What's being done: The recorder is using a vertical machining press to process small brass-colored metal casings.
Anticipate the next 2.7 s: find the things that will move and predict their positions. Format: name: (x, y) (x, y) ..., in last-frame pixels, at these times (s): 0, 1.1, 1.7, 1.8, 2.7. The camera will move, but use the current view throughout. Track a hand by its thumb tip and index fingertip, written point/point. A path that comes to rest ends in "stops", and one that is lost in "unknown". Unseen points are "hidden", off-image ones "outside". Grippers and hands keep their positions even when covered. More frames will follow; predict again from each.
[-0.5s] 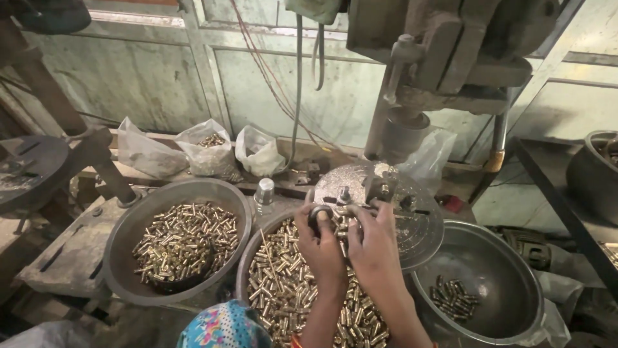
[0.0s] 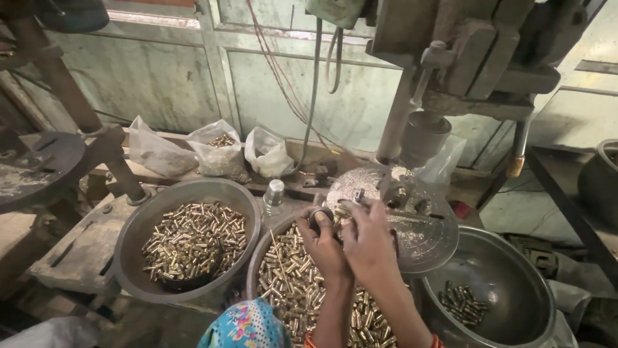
small dark round metal piece: (320, 218) (315, 241) (315, 254) (314, 253) (330, 282)
small brass casing: (341, 208) hidden (403, 187) (402, 201) hidden
left hand: (319, 212)/(321, 205) (321, 233)/(324, 229) (322, 248)/(324, 245) (319, 248)/(321, 244) (338, 281)/(339, 274)
right hand: (350, 221)/(348, 205) (389, 227)/(385, 215) (401, 193)/(400, 213) (400, 209)/(401, 226) (445, 313)/(442, 297)

